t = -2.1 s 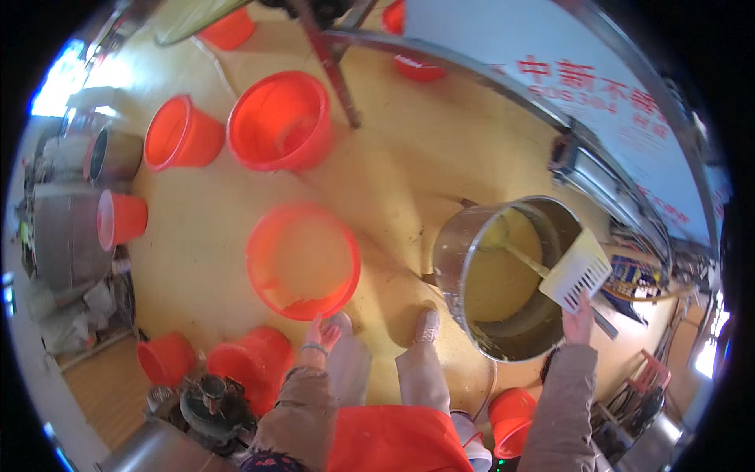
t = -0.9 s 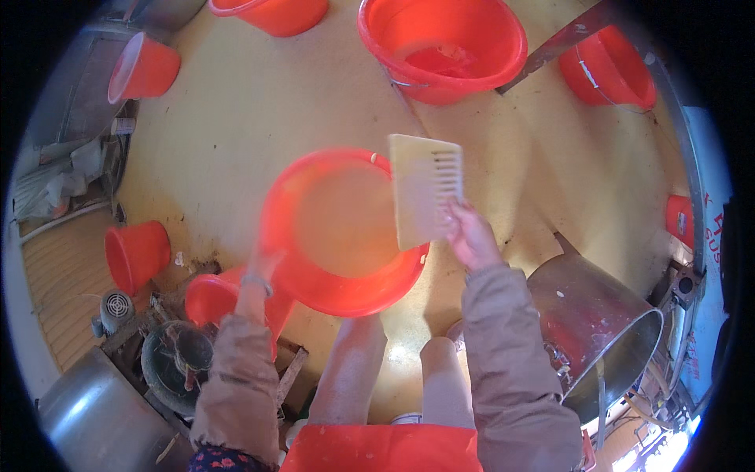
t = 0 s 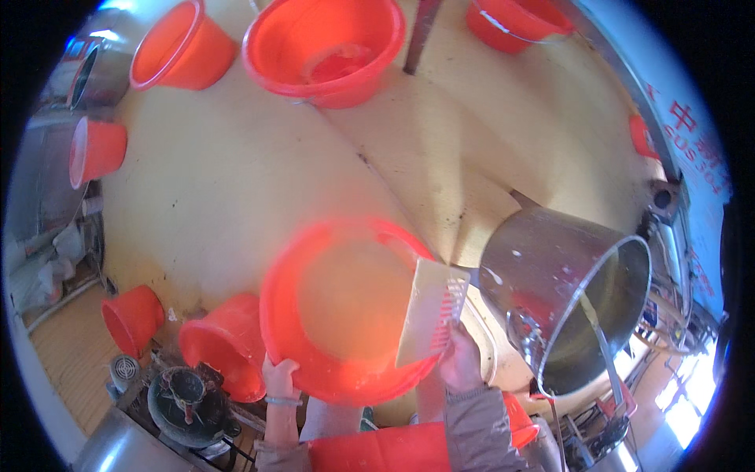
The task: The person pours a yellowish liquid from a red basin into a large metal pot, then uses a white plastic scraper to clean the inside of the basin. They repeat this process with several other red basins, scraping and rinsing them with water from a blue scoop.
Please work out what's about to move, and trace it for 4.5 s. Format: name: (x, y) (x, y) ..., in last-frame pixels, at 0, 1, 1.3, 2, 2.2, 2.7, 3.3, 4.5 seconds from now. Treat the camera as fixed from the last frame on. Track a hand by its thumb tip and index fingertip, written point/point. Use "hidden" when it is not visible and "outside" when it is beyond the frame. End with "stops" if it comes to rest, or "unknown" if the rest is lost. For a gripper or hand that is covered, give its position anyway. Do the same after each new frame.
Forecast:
red plastic basin: (352, 310) (543, 438) (561, 434) (591, 423) (589, 420) (610, 427) (598, 430) (589, 391)
white slotted plastic scraper: (432, 312) (567, 428) (566, 421) (579, 418) (573, 413) (586, 394) (650, 345) (622, 400)
left hand: (295, 363)/(285, 337) outside outside outside (652, 464)/(650, 470) (671, 443)/(673, 441) (694, 403)/(695, 385) (694, 359)/(700, 326)
right hand: (452, 321)/(445, 310) (562, 444)/(560, 435) (559, 438)/(558, 430) (572, 433)/(572, 427) (566, 429)/(566, 422) (579, 415)/(577, 410) (644, 365)/(642, 358) (618, 415)/(616, 412)

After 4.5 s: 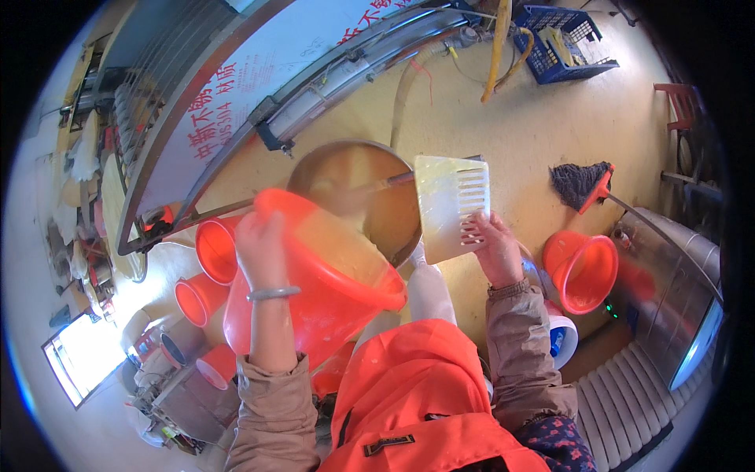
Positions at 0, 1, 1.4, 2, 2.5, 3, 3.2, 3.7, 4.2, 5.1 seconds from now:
red plastic basin: (316, 283) (310, 263) (304, 259) (304, 261) (297, 264) (287, 265) (286, 269) (286, 280) (289, 263) (294, 274)
white slotted plastic scraper: (452, 206) (275, 331) (338, 274) (353, 252) (266, 329) (320, 294) (301, 289) (295, 364) (242, 284) (297, 258)
left hand: (277, 216)/(259, 211) (273, 288)/(239, 259) (272, 283)/(236, 252) (262, 280)/(231, 250) (247, 287)/(235, 263) (255, 298)/(227, 270) (249, 301)/(220, 272) (238, 309)/(208, 283) (254, 300)/(233, 270) (246, 299)/(239, 274)
right hand: (482, 215)/(473, 216) (264, 318)/(264, 319) (329, 297)/(331, 298) (369, 270)/(366, 263) (249, 303)/(248, 305) (304, 322)/(304, 321) (307, 306)/(304, 306) (330, 356)/(308, 359) (233, 309)/(226, 306) (276, 269)/(277, 274)

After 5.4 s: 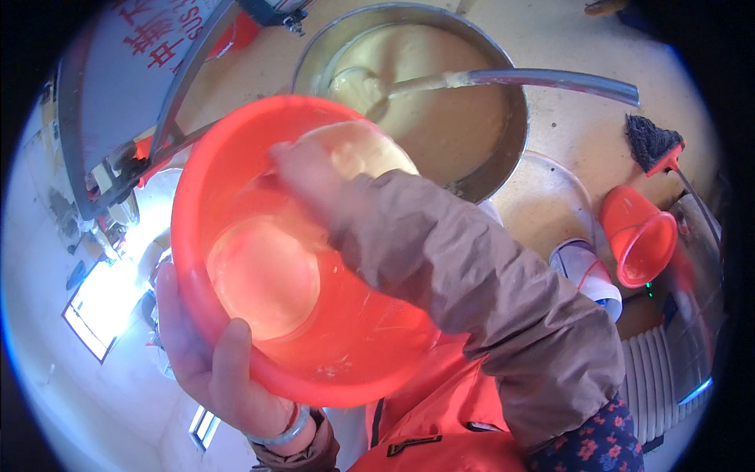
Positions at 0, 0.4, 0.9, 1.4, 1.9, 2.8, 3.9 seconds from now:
red plastic basin: (304, 251) (308, 248) (298, 241) (296, 244) (295, 244) (289, 250) (292, 254)
white slotted plastic scraper: (309, 144) (341, 146) (250, 320) (250, 317) (262, 299) (263, 217) (277, 297)
left hand: (213, 327)/(187, 262) (210, 332)/(194, 288) (232, 347)/(177, 286) (231, 349)/(174, 286) (230, 350)/(165, 291) (228, 360)/(171, 303) (228, 363)/(173, 306)
right hand: (269, 158)/(264, 170) (301, 164)/(298, 174) (270, 328)/(271, 333) (258, 309)/(257, 309) (272, 286)/(272, 277) (250, 267)/(247, 258) (260, 275)/(256, 274)

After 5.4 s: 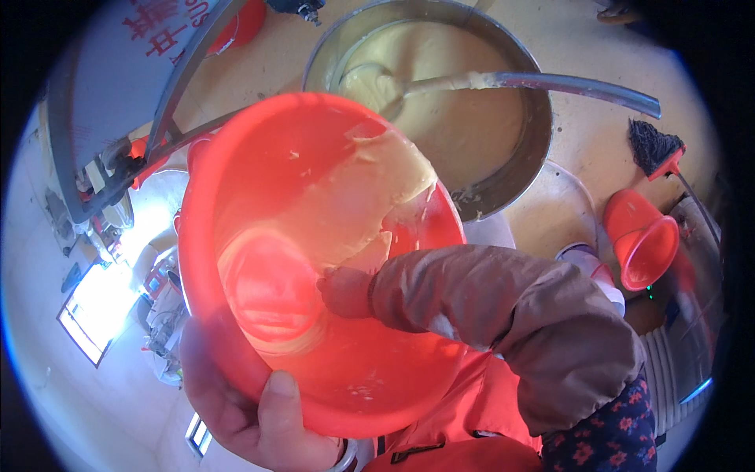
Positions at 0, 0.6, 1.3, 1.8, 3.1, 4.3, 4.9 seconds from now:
red plastic basin: (320, 264) (391, 259) (365, 246) (355, 262) (342, 267) (368, 260) (343, 260)
white slotted plastic scraper: (363, 257) (428, 175) (372, 256) (405, 164) (387, 241) (439, 136) (417, 173)
left hand: (275, 386)/(205, 311) (293, 281)/(219, 191) (271, 335)/(204, 250) (256, 329)/(195, 261) (251, 356)/(221, 305) (269, 332)/(232, 303) (264, 343)/(235, 322)
right hand: (337, 307)/(338, 300) (405, 209)/(403, 197) (352, 309)/(350, 302) (380, 212)/(373, 200) (370, 293)/(362, 288) (450, 178)/(439, 148) (407, 228)/(400, 217)

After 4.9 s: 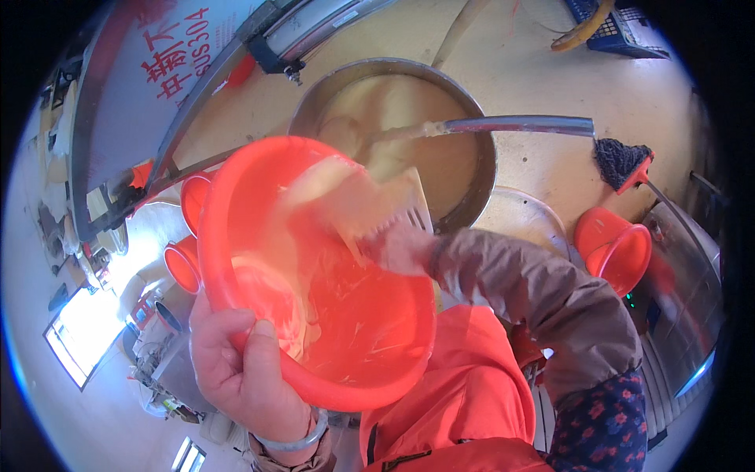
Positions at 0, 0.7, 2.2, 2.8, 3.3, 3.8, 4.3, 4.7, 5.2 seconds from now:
red plastic basin: (314, 274) (294, 276) (276, 252) (296, 270) (278, 269) (255, 258) (272, 261) (285, 269) (272, 270)
white slotted plastic scraper: (383, 212) (401, 182) (273, 196) (396, 188) (340, 264) (276, 232) (285, 207) (385, 186) (374, 257)
left hand: (259, 332)/(241, 312) (233, 342)/(210, 305) (230, 320)/(203, 281) (217, 327)/(206, 321) (216, 331)/(192, 290) (211, 326)/(183, 300) (207, 316)/(184, 285) (200, 326)/(180, 284) (210, 329)/(192, 300)
right hand: (376, 260)/(369, 251) (421, 201)/(406, 181) (277, 237)/(273, 232) (410, 206)/(403, 186) (331, 299)/(325, 296) (280, 267)/(280, 265) (296, 249)/(280, 234) (408, 214)/(401, 196) (370, 284)/(356, 277)

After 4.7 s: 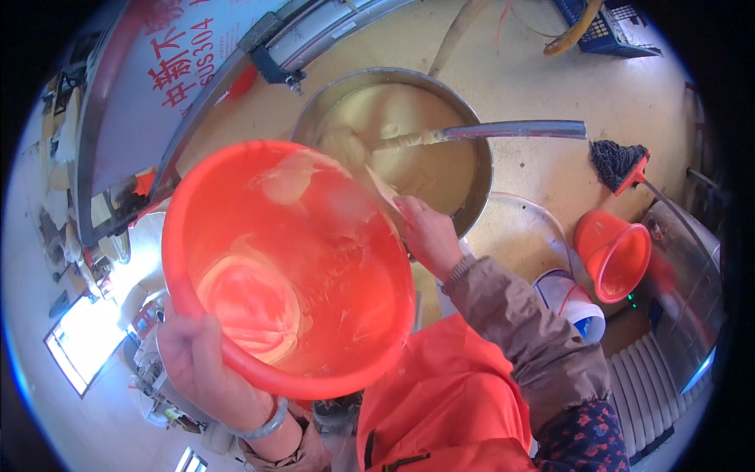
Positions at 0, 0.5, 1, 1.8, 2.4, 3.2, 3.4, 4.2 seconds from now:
red plastic basin: (289, 269) (278, 269) (261, 252) (283, 265) (265, 264) (257, 243) (263, 241) (278, 276)
white slotted plastic scraper: (385, 192) (376, 262) (299, 195) (385, 201) (284, 331) (251, 226) (237, 216) (380, 200)
left hand: (206, 324)/(186, 283) (215, 326)/(198, 297) (220, 310)/(206, 290) (202, 321)/(196, 299) (206, 340)/(192, 318) (234, 334)/(215, 326) (238, 344)/(228, 331) (205, 339)/(193, 338)
right hand: (408, 220)/(401, 202) (372, 288)/(358, 283) (303, 217)/(295, 212) (408, 220)/(400, 203) (287, 344)/(287, 339) (252, 257)/(254, 259) (237, 252)/(241, 248) (405, 229)/(398, 213)

